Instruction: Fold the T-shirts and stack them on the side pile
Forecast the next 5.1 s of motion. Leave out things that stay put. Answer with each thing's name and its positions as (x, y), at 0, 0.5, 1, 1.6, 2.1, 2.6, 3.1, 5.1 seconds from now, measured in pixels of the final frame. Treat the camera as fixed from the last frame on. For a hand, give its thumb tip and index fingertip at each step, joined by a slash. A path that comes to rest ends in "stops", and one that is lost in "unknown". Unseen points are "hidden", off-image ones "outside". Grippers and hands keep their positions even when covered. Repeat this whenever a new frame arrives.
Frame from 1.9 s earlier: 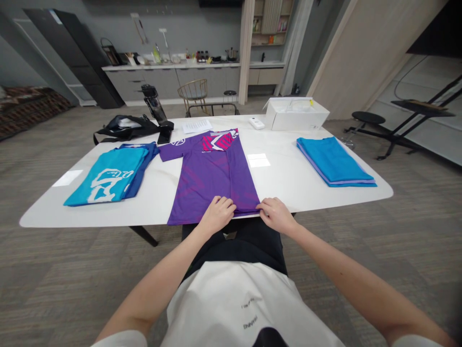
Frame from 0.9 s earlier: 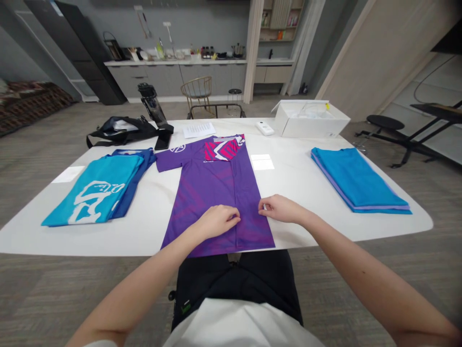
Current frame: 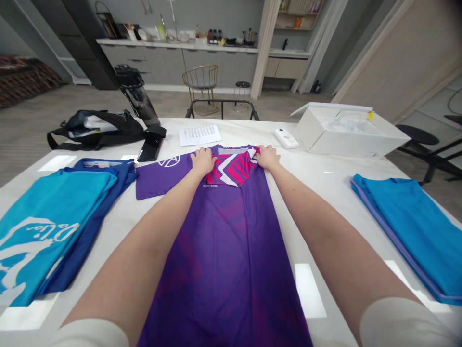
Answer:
purple T-shirt with pink pattern: (224, 227) (224, 224) (223, 221) (222, 221) (223, 218) (222, 215) (215, 219) (227, 213)
left hand: (216, 157)/(211, 156) (213, 156)/(210, 156) (209, 151)/(210, 153) (206, 150)/(206, 153) (216, 146)/(213, 149) (203, 145)/(202, 146) (165, 159)/(163, 160) (210, 137)/(207, 140)
right hand: (258, 153)/(257, 147) (258, 153)/(262, 155) (260, 153)/(262, 154) (257, 148)/(261, 152) (257, 146)/(259, 148) (259, 144)/(261, 145) (202, 153)/(200, 150) (249, 150)/(247, 151)

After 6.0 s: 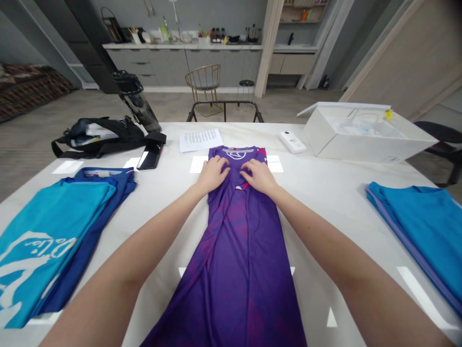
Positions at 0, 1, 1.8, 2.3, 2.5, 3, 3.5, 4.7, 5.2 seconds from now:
purple T-shirt with pink pattern: (237, 229) (241, 256) (239, 288) (243, 299) (246, 316) (249, 308) (249, 313) (251, 297) (251, 246)
left hand: (227, 168)/(227, 165) (200, 300)/(196, 288) outside/(184, 341) outside outside outside outside outside (210, 250)/(215, 245)
right hand: (242, 172)/(243, 169) (216, 245)/(215, 241) (212, 324)/(205, 312) outside outside outside outside outside (308, 255)/(303, 251)

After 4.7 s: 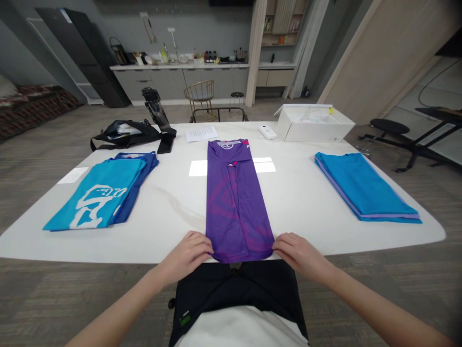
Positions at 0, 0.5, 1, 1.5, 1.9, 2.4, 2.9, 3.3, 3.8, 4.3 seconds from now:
purple T-shirt with pink pattern: (235, 196) (234, 172) (231, 158) (231, 162) (231, 162) (231, 163) (231, 163) (232, 159) stops
left hand: (209, 254)/(213, 254) (213, 173)/(215, 173) (211, 130)/(213, 129) (210, 137)/(208, 133) (227, 146)/(224, 143) (228, 144)/(225, 141) (228, 149)/(230, 147) (227, 156)/(226, 150) (227, 171)/(224, 163) (220, 184)/(219, 175)
right hand: (278, 250)/(274, 251) (262, 172)/(261, 174) (249, 130)/(248, 132) (245, 136)/(246, 136) (232, 146)/(233, 143) (229, 143)/(230, 140) (233, 147)/(232, 143) (239, 154)/(241, 148) (238, 169)/(241, 160) (244, 182)/(245, 173)

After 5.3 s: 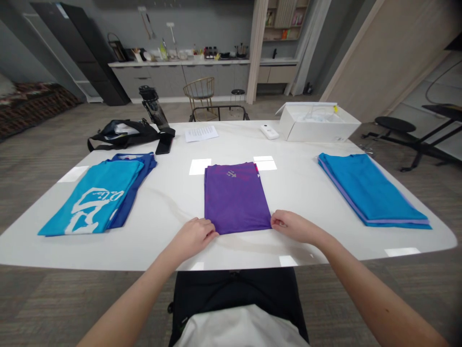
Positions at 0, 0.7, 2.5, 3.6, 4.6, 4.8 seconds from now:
purple T-shirt with pink pattern: (235, 198) (236, 198) (433, 187) (382, 180) (362, 184) (362, 184)
left hand: (215, 230)/(212, 233) (214, 173)/(209, 174) (383, 144)/(379, 146) (346, 186)/(354, 179) (166, 197)/(172, 193) (119, 192)/(117, 189)
right hand: (274, 223)/(273, 227) (250, 171)/(254, 173) outside (368, 176)/(368, 176) (185, 187)/(184, 187) (158, 186)/(157, 187)

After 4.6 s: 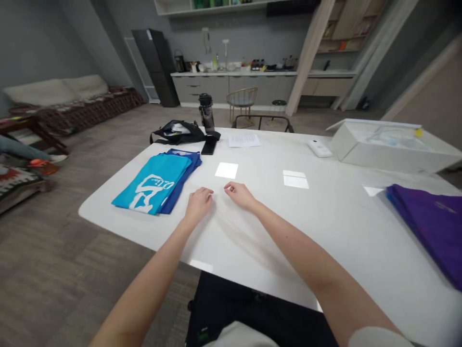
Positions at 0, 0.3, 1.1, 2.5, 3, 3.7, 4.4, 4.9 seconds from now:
turquoise T-shirt with white print: (152, 182) (150, 182) (189, 177) (282, 208) (295, 224) (297, 225) (293, 222) (293, 219)
left hand: (210, 196)/(214, 194) (172, 183)/(170, 179) (218, 189)/(220, 176) (258, 213)/(252, 213) (249, 190)/(256, 186) (264, 198)/(261, 185) (252, 204)/(248, 201) (242, 198)/(240, 184)
right hand: (227, 191)/(225, 190) (203, 184)/(201, 185) (236, 186)/(229, 182) (278, 222)/(289, 223) (273, 216)/(274, 207) (273, 211)/(282, 213) (306, 190)/(300, 188) (336, 207)/(322, 204)

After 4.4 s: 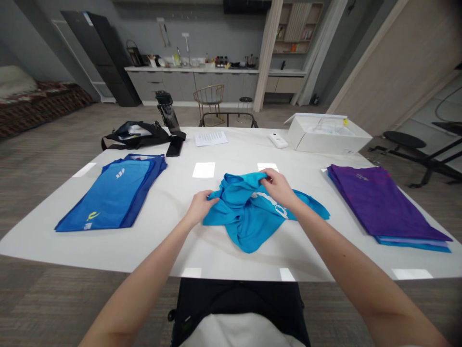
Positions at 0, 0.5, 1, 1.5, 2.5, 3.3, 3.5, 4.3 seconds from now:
turquoise T-shirt with white print: (254, 209) (256, 206) (254, 206) (252, 204) (253, 206) (244, 202) (244, 202) (244, 190)
left hand: (219, 199)/(216, 197) (209, 195)/(207, 181) (239, 197)/(239, 198) (226, 168)/(227, 171) (214, 155)/(212, 156) (213, 170)/(208, 169) (218, 167)/(214, 166) unknown
right hand: (262, 179)/(258, 178) (290, 189)/(280, 188) (280, 187)/(281, 185) (258, 205)/(256, 194) (276, 170)/(276, 173) (271, 174)/(275, 176) (268, 168)/(270, 170) (265, 149)/(267, 144)

